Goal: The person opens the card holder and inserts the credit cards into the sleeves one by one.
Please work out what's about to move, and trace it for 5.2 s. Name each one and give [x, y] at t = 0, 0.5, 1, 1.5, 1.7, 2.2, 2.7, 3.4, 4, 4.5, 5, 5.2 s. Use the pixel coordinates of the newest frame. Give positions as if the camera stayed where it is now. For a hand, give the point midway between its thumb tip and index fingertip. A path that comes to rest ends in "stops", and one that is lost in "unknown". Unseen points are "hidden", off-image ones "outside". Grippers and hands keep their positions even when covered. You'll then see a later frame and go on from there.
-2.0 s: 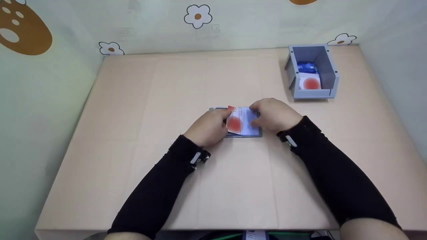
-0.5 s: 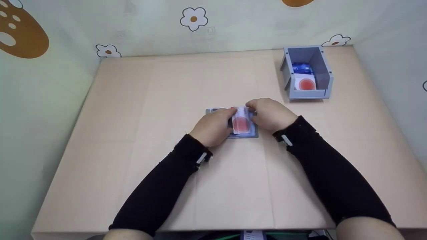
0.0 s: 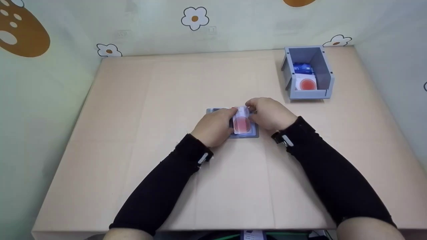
white card with red circle: [242, 121] [242, 121] [243, 120] [242, 120] [242, 120] [235, 118] [225, 120] stops
left hand: [232, 120] [232, 121] [232, 121] [228, 119] [221, 118] [216, 120] [215, 113] [216, 120] stops
right hand: [246, 112] [245, 111] [245, 111] [245, 113] [245, 112] [237, 106] [230, 114] [242, 104] [299, 72] [300, 81] stops

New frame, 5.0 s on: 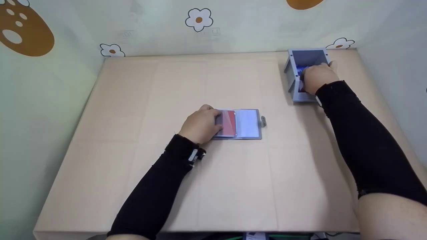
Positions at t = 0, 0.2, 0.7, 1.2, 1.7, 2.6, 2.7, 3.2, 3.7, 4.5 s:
white card with red circle: hidden hidden hidden [304, 84] [309, 70] [257, 100] [253, 106] [243, 117] [239, 119] [235, 121]
right hand: [304, 85] [304, 85] [304, 81] [306, 79] [314, 72] [261, 92] [254, 98] [243, 109] [242, 112] [237, 118]

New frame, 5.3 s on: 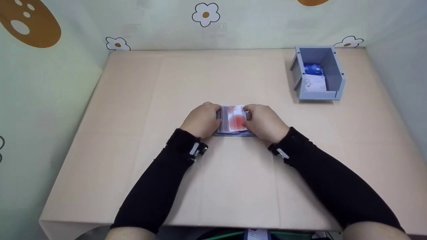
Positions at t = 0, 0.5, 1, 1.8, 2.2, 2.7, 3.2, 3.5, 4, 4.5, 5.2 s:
gray card holder with clear sleeves: [238, 122] [237, 122] [237, 122] [238, 121] [239, 120] [240, 120] [240, 120] [239, 119] [240, 117] [246, 117] [248, 119]
left hand: [218, 116] [219, 117] [219, 116] [217, 116] [214, 114] [215, 109] [213, 104] [215, 101] [221, 99] [234, 109] [243, 128]
right hand: [240, 119] [239, 123] [239, 127] [233, 124] [245, 115] [260, 116] [261, 117] [259, 117] [257, 115] [257, 113] [256, 120]

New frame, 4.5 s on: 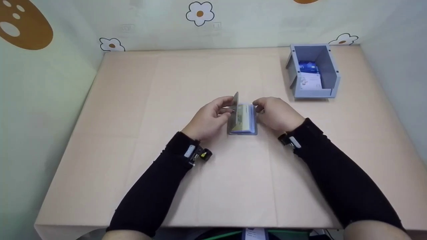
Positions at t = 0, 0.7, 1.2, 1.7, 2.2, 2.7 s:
left hand: [229, 108] [239, 127] stops
right hand: [253, 112] [252, 119] [246, 116] stops

